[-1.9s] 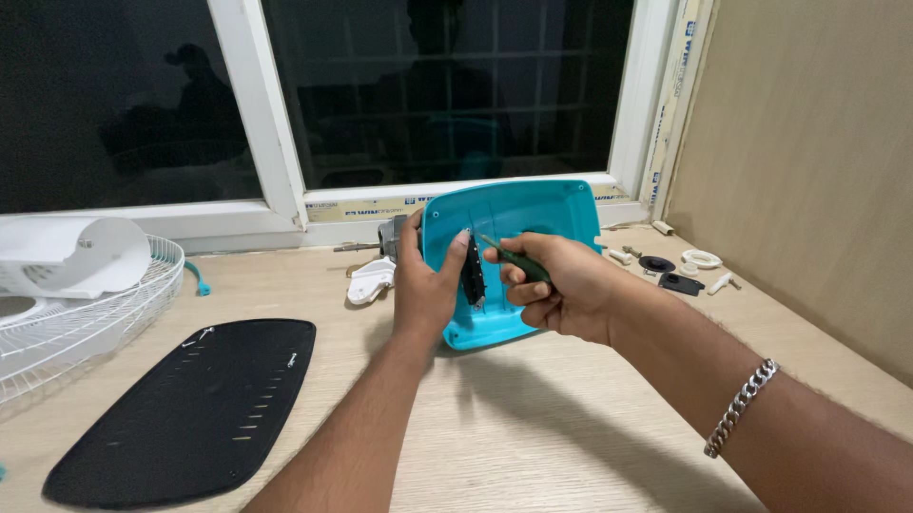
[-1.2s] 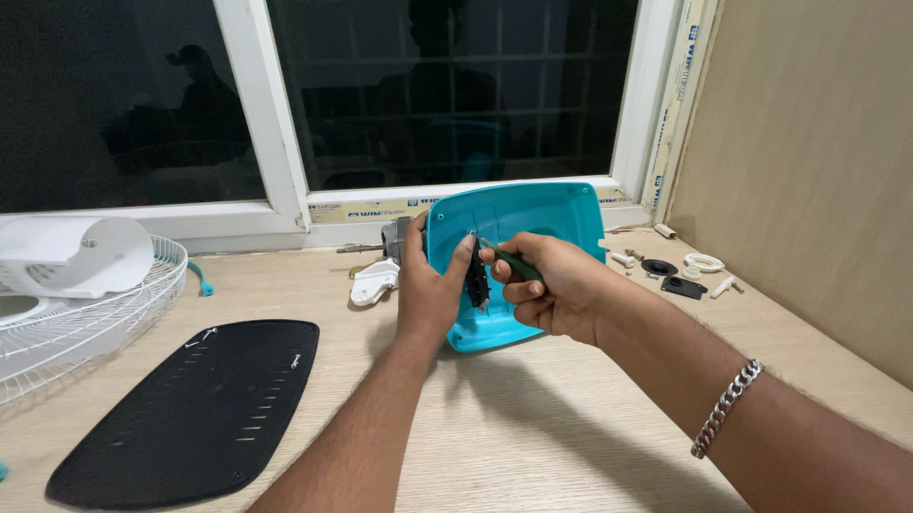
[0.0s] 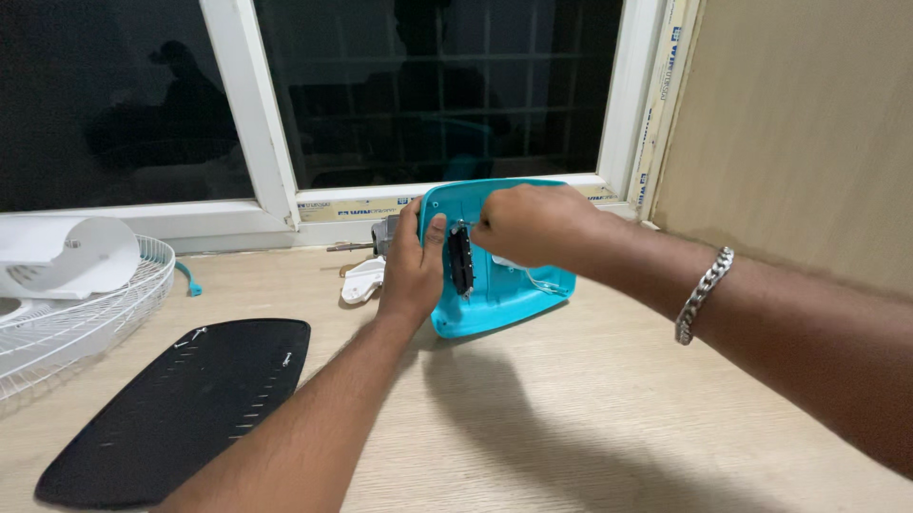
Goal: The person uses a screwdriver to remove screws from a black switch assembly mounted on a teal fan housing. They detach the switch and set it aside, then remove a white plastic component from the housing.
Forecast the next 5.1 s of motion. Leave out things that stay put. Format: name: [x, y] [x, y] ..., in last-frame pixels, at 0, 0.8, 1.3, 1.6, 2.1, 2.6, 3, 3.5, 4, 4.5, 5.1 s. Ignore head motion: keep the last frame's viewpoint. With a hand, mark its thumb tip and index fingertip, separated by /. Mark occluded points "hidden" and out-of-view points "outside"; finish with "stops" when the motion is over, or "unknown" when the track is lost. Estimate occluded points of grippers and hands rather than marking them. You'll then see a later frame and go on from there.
green-handled screwdriver: [491, 252] [480, 255] [490, 254] [490, 256] [488, 248] [499, 256] [516, 255] [503, 255] [504, 261] [501, 238] [502, 240]
left hand: [438, 216]/[430, 198] [419, 222]/[413, 210] [426, 224]/[417, 211] [429, 226]/[416, 214] [431, 225]/[420, 212] [427, 222]/[426, 209] [456, 227]/[433, 210] [453, 234]/[429, 215] [462, 235]/[433, 213] [443, 226]/[418, 205] [433, 226]/[413, 208]
right hand: [479, 234]/[502, 247] [471, 240]/[460, 264] [478, 236]/[457, 237] [477, 233]/[463, 246] [476, 232]/[463, 239] [476, 237]/[472, 233] [492, 236]/[492, 234] [479, 241]/[484, 241] [481, 244]/[489, 243] [482, 228]/[466, 240] [474, 236]/[494, 258]

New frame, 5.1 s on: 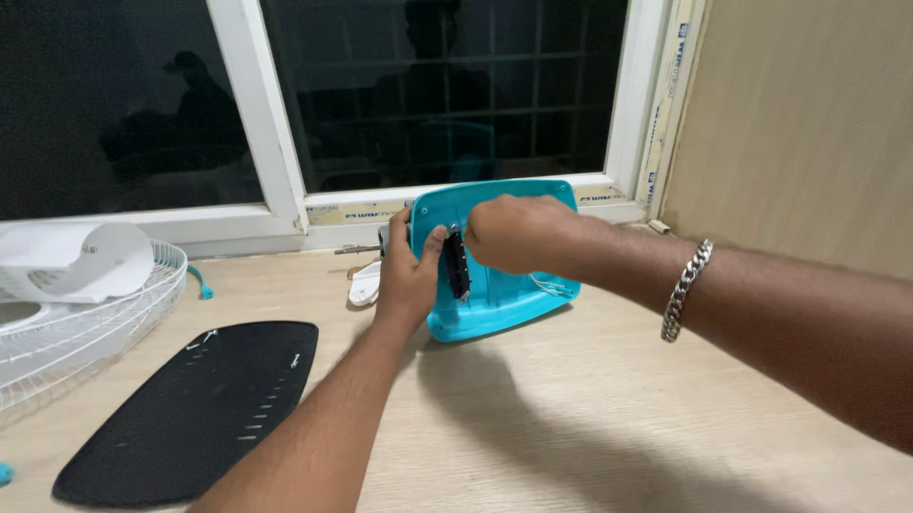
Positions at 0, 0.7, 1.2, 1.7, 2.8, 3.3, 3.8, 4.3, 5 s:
green-handled screwdriver: [507, 241] [509, 243] [497, 243] hidden [500, 230] [495, 248] [502, 265] [501, 259] [495, 261]
left hand: [438, 228]/[418, 210] [451, 230]/[430, 211] [448, 232]/[422, 207] [453, 227]/[425, 201] [453, 230]/[457, 222] [464, 235]/[451, 218] [461, 239]/[454, 226] stops
right hand: [479, 237]/[499, 259] [480, 227]/[480, 235] [469, 229]/[473, 254] [518, 251]/[519, 249] [502, 241]/[500, 229] [488, 259]/[497, 247] [501, 274]/[495, 267] [500, 241]/[488, 261] [496, 247]/[481, 261]

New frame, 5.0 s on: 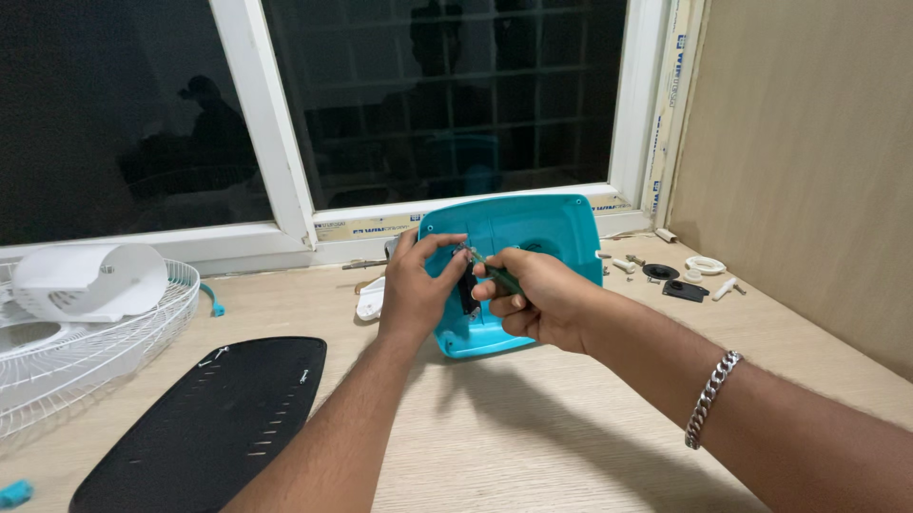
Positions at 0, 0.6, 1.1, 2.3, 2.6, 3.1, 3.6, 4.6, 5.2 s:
green-handled screwdriver: [496, 274] [511, 263] hidden [513, 254] [505, 252] [501, 252] [512, 256] hidden [503, 240]
left hand: [466, 255]/[463, 241] [491, 262]/[478, 234] [488, 265]/[467, 231] [480, 251]/[474, 240] [478, 251]/[474, 232] [471, 248]/[464, 235] [476, 250]/[469, 240] [476, 252]/[466, 235] [460, 252]/[459, 236]
right hand: [497, 260]/[482, 274] [503, 251]/[488, 259] [495, 253]/[511, 258] [493, 241]/[487, 269] [488, 250]/[486, 265] [484, 241]/[482, 266] [488, 245]/[484, 270] [514, 274]/[516, 258] [486, 261]/[496, 236]

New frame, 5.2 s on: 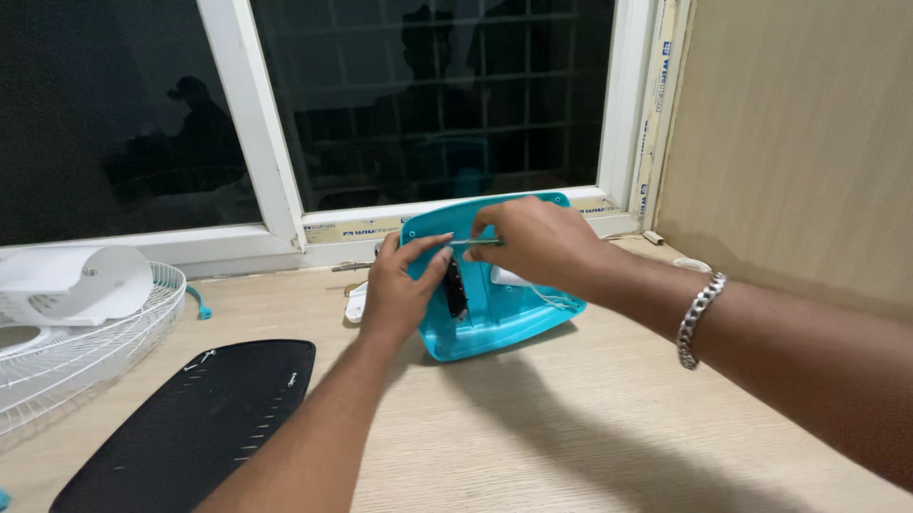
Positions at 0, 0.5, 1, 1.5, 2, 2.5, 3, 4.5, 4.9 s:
green-handled screwdriver: [491, 242] [498, 255] [490, 268] [495, 258] [492, 263] [497, 267] [493, 278] [486, 276] [478, 275]
right hand: [475, 263]/[485, 238] [492, 262]/[477, 254] [478, 269]/[473, 281] [478, 263]/[474, 266] [473, 263]/[472, 273] [464, 292]/[484, 282] [463, 298]/[468, 286] [453, 294]/[458, 276] [445, 295]/[451, 279]

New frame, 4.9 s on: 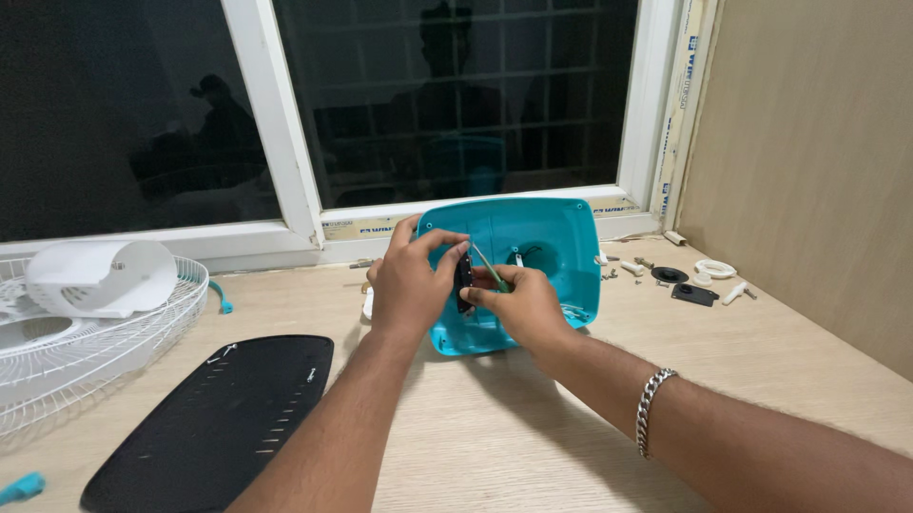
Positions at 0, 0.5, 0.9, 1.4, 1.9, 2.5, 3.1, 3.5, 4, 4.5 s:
teal fan base housing: [509, 275] [505, 275] [506, 273] [501, 274] [500, 275] [498, 274] stops
green-handled screwdriver: [496, 275] [490, 275] [486, 277] [485, 274] [483, 273] [485, 274] [481, 273] [479, 273] [475, 276] [477, 261]
black push-button switch assembly: [464, 282] [457, 281] [456, 279] [452, 280] [451, 281] [447, 281] stops
left hand: [462, 247]/[461, 243] [453, 254]/[447, 249] [451, 248]/[430, 230] [452, 250]/[445, 232] [451, 248]/[435, 248] [444, 246]/[440, 245] [448, 252]/[425, 235] [438, 246]/[433, 245] [439, 233]/[422, 242] [442, 230]/[422, 242]
right hand: [463, 295]/[468, 278] [458, 293]/[466, 277] [453, 294]/[459, 276] [451, 295]/[459, 277] [450, 296]/[459, 276] [453, 291]/[456, 273] [447, 288]/[454, 273] [444, 290]/[453, 275] [441, 296]/[447, 280] [424, 296]/[457, 276]

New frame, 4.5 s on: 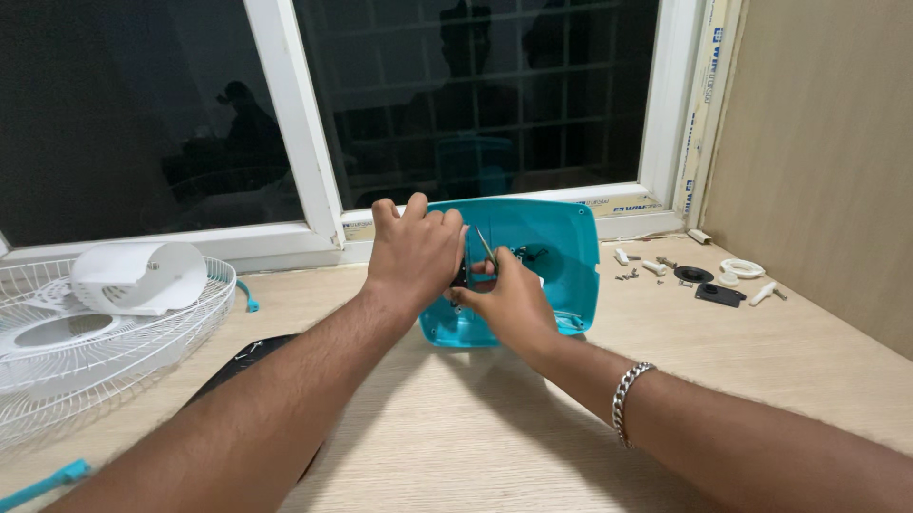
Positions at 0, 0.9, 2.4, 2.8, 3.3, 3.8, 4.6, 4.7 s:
teal fan base housing: [508, 272] [508, 269] [528, 267] [506, 266] [511, 275] stops
green-handled screwdriver: [494, 261] [478, 255] [507, 249] [520, 240] [688, 234] [705, 288] hidden hidden
black push-button switch assembly: [459, 276] [454, 272] [488, 268] [483, 265] [670, 259] [709, 324] [729, 323] [729, 323]
small silver screw: hidden [336, 368] [335, 388] stops
left hand: [459, 230]/[439, 242] [327, 383]/[328, 382] [460, 294]/[444, 286] [449, 287]/[442, 284] [451, 287]/[435, 271] [450, 277]/[436, 276] [354, 283]/[398, 301] [358, 285]/[398, 300]
right hand: [441, 295]/[474, 276] [449, 294]/[473, 278] [468, 293]/[504, 278] [487, 276]/[505, 262] [671, 242]/[660, 250] [707, 312]/[704, 312] [658, 330]/[618, 321] [658, 330]/[616, 320]

